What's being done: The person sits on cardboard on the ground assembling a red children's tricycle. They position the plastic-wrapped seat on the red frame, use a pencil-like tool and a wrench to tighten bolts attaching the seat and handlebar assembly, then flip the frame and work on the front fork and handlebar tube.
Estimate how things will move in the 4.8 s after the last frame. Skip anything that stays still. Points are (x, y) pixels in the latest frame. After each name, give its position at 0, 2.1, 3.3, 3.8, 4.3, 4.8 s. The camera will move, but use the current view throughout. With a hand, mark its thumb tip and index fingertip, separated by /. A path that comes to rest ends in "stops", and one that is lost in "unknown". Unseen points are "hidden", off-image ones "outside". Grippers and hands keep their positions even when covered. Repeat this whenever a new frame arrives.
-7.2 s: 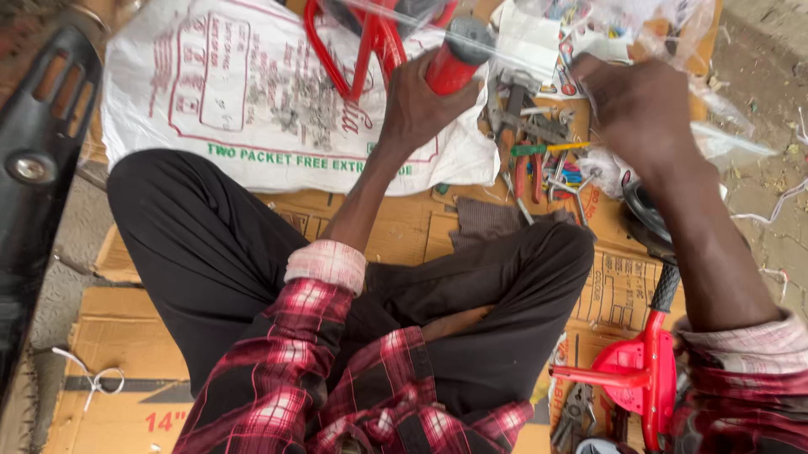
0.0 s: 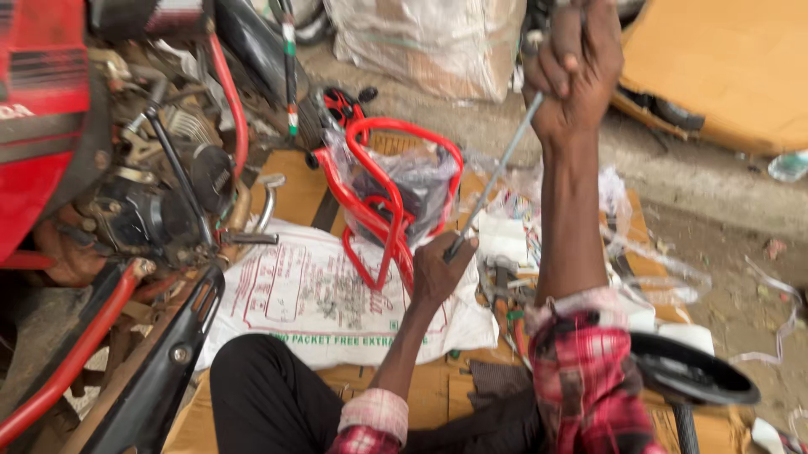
red tricycle frame with plastic-wrapped seat: (389, 221) (391, 220) (393, 215) (390, 222) (422, 217) (472, 221)
long metal axle rod: (502, 164) (487, 215) (478, 218) (473, 211) (593, 178) hidden
left hand: (474, 242)/(459, 255) (489, 261)/(465, 255) (487, 262)/(465, 250) (395, 326)/(392, 332) (385, 320)/(401, 318) (491, 225)/(463, 207)
right hand: (607, 0)/(581, 20) (577, 121)/(562, 146) (488, 190)/(480, 199) (428, 256)/(446, 233) (529, 213)/(533, 209) (647, 236)/(637, 248)

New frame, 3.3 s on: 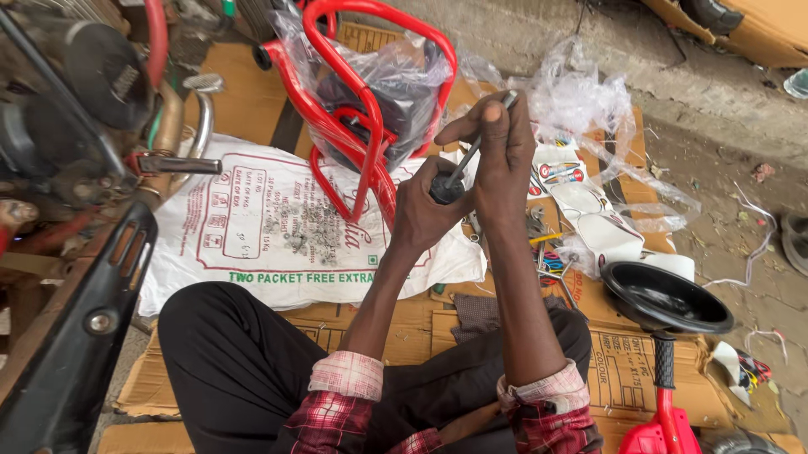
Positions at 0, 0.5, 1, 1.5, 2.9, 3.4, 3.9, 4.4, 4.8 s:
red tricycle frame with plastic-wrapped seat: (369, 136) (365, 145) (404, 140) (463, 145) (507, 151) (469, 140) (430, 130) (414, 134) (416, 137)
long metal axle rod: (477, 144) (469, 134) (623, 94) hidden hidden (551, 239) (524, 242) (501, 273) (501, 273)
left hand: (480, 195)/(454, 179) (373, 261)/(370, 265) (362, 255)/(380, 252) (496, 155)/(460, 130) (497, 127)/(478, 124) unknown
right hand: (493, 107)/(479, 118) (413, 189)/(435, 160) (537, 137)/(541, 132) (654, 163)/(640, 177) (646, 211)/(622, 202) (587, 259)/(577, 254) (537, 262)/(530, 252) (509, 281)/(505, 257) (509, 289)/(505, 271)

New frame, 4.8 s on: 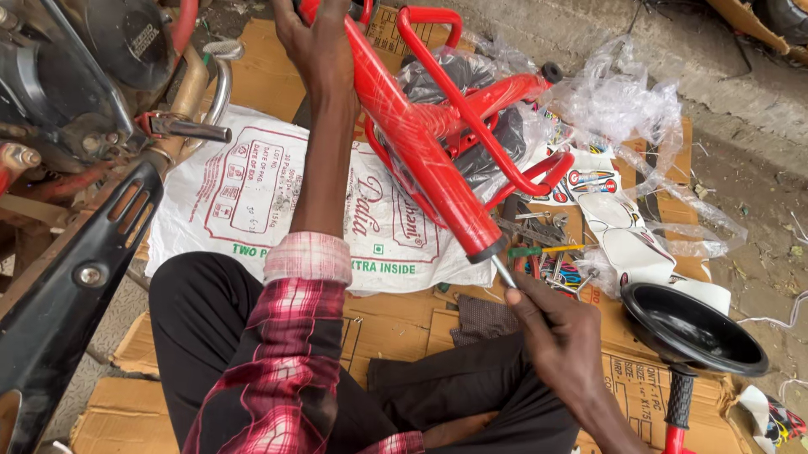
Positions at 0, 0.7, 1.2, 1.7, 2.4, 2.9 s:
long metal axle rod: (508, 277) (478, 271) (489, 281) (475, 260) (475, 263) (491, 278)
left hand: outside outside outside outside outside (333, 0)/outside
right hand: (514, 296)/(512, 276) (485, 284)/(491, 264) (492, 268)/(474, 267) (480, 277)/(480, 257) (476, 274)/(484, 259) (487, 254)/(479, 261)

